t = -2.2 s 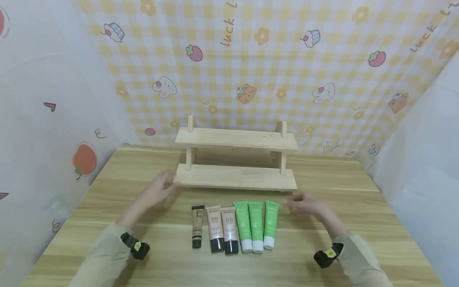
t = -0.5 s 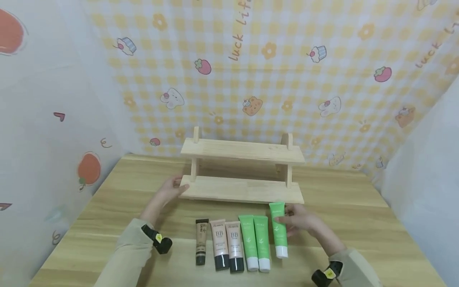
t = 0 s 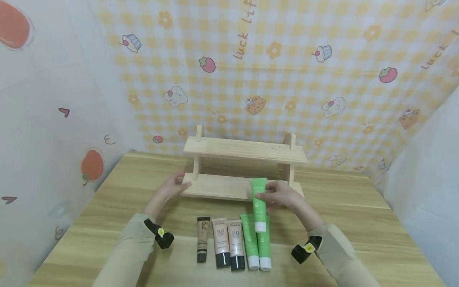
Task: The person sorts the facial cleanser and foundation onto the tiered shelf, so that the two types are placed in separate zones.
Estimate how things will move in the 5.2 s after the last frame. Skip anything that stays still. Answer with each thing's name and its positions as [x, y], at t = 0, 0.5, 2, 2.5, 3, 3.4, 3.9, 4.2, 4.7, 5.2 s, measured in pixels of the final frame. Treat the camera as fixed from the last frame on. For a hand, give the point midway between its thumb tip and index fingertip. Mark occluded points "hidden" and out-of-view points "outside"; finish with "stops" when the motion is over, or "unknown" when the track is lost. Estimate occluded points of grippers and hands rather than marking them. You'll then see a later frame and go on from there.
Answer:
green cleanser tube with white cap: [260, 204] [245, 186] [218, 131] [217, 127] stops
right hand: [255, 195] [240, 178] [215, 124] [213, 120] [210, 122] [210, 122] [210, 122] [212, 124] [220, 134] [227, 149]

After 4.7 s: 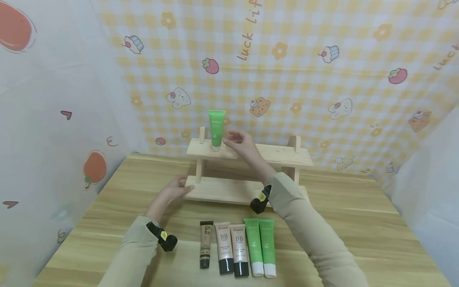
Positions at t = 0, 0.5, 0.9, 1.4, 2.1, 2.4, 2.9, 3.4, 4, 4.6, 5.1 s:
green cleanser tube with white cap: [268, 248] [268, 248] [268, 248] [268, 248] [268, 248] [268, 248] [267, 246] [267, 243] [270, 236] [270, 233] [269, 231]
right hand: [223, 136] [231, 152] [236, 170] [246, 195] [269, 219] [272, 228] [262, 238] [262, 234] [263, 229] [263, 225] [263, 223]

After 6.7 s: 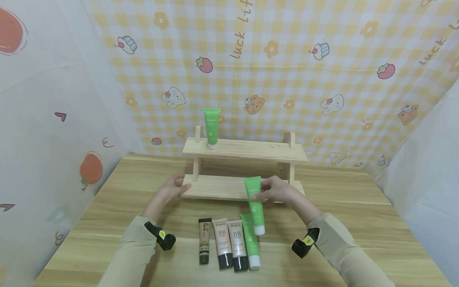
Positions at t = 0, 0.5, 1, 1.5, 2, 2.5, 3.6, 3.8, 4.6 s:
green cleanser tube with white cap: [256, 206] [252, 199] [251, 192] [249, 182] [247, 170] [246, 159] [250, 134] stops
right hand: [249, 197] [246, 193] [244, 186] [242, 174] [241, 164] [241, 153] [246, 129] stops

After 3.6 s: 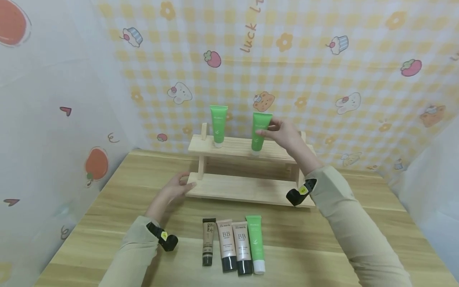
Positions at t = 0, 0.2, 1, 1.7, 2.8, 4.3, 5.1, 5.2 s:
right hand: [255, 128] [255, 127] [258, 126] [257, 127] [271, 138] [256, 208] [254, 229] [253, 229]

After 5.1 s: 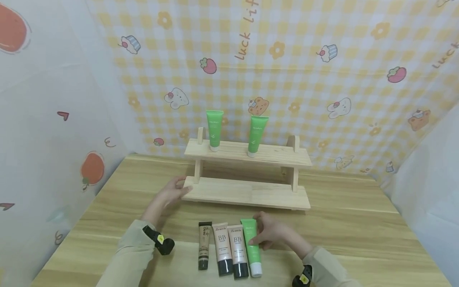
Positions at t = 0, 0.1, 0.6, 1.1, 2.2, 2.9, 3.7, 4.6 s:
green cleanser tube with white cap: [252, 247] [252, 247] [251, 246] [250, 245] [256, 239] [264, 225] [271, 201] [286, 177]
right hand: [249, 231] [249, 231] [247, 233] [245, 237] [249, 233] [258, 218] [266, 194] [281, 174]

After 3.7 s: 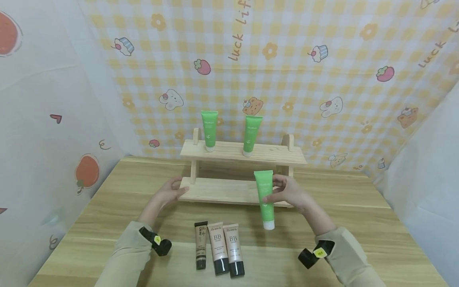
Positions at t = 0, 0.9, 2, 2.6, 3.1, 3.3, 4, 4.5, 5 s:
green cleanser tube with white cap: [266, 199] [281, 175] [292, 139] [287, 138] [284, 138] [282, 137] [286, 136] stops
right hand: [261, 193] [276, 172] [288, 139] [283, 137] [279, 135] [279, 134] [282, 135] [289, 144] [276, 164]

